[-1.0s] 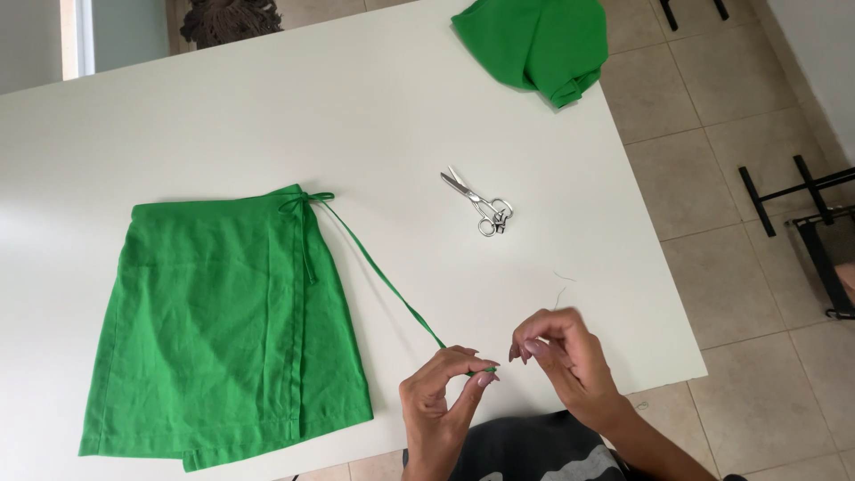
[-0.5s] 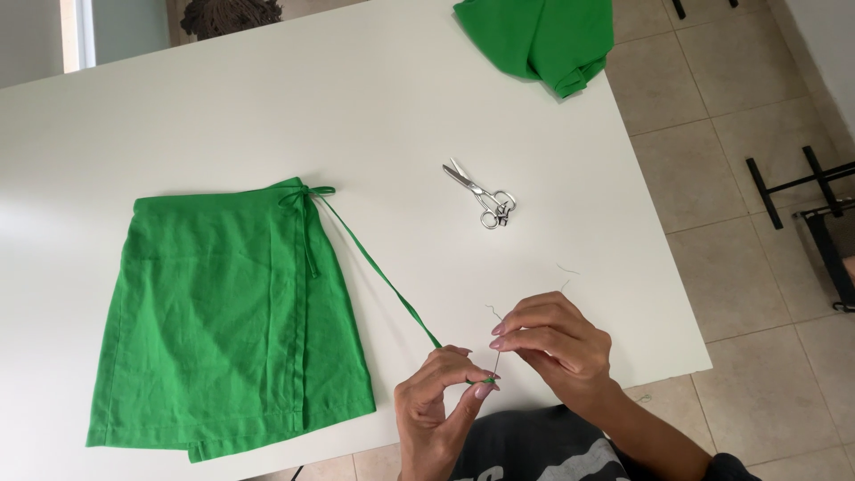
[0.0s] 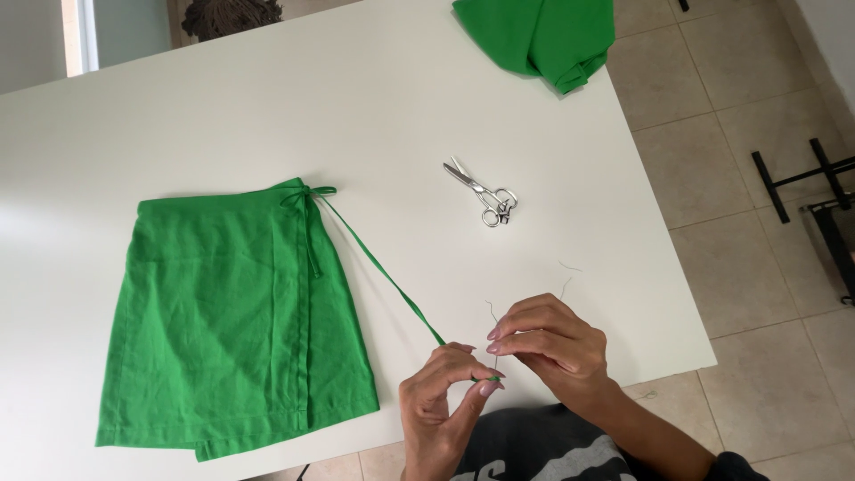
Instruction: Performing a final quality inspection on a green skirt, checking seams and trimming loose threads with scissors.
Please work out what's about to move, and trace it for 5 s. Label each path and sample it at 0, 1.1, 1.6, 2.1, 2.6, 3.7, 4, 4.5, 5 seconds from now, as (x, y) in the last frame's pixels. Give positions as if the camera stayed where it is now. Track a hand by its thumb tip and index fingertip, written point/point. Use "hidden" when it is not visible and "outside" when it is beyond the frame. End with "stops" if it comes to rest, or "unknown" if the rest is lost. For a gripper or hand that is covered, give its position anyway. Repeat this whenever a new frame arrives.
green skirt tie strap: (405, 297) (407, 297) (399, 292) (390, 288) (389, 287) (394, 284) (382, 287) (391, 296) (374, 302)
sewing needle with thread: (497, 361) (487, 362) (486, 327) (469, 354) (481, 353) (477, 351) (475, 352) (506, 339) (498, 326)
left hand: (497, 378)/(498, 381) (485, 374)/(492, 378) (472, 361)/(483, 354) (462, 354)/(462, 348) (472, 349)/(470, 346) (468, 353)/(465, 359) (474, 354)/(473, 354) (488, 352)/(490, 351) (448, 360)/(450, 354)
right hand: (499, 339)/(495, 349) (493, 339)/(487, 350) (497, 330)/(494, 330) (477, 346)/(470, 340) (484, 351)/(475, 351) (478, 356)/(470, 347) (479, 358)/(469, 349) (513, 336)/(512, 333) (496, 337)/(493, 338)

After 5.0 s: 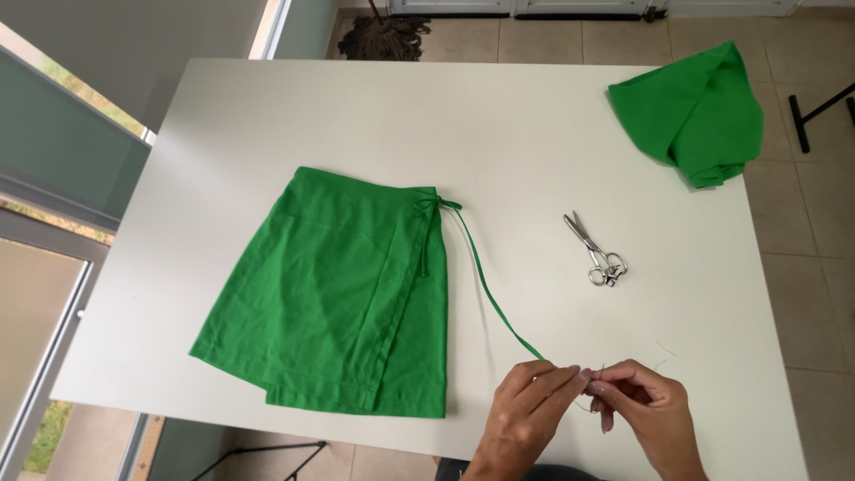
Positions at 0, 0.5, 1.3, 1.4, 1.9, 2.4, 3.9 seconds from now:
green skirt tie strap: (497, 310) (465, 284) (423, 299) (424, 300) (433, 302) (430, 301) (410, 302)
sewing needle with thread: (600, 375) (491, 363) (404, 401) (405, 404) (416, 406) (409, 400) (405, 397)
left hand: (576, 381)/(583, 374) (449, 366)/(450, 361) (379, 402)/(394, 391) (386, 407)/(396, 395) (399, 403)/(406, 394) (400, 398)/(398, 403) (382, 408)/(382, 405)
right hand: (595, 386)/(592, 386) (498, 360)/(487, 361) (399, 405)/(399, 399) (402, 409)/(405, 402) (413, 413)/(416, 407) (408, 404)/(406, 396) (405, 401)/(404, 397)

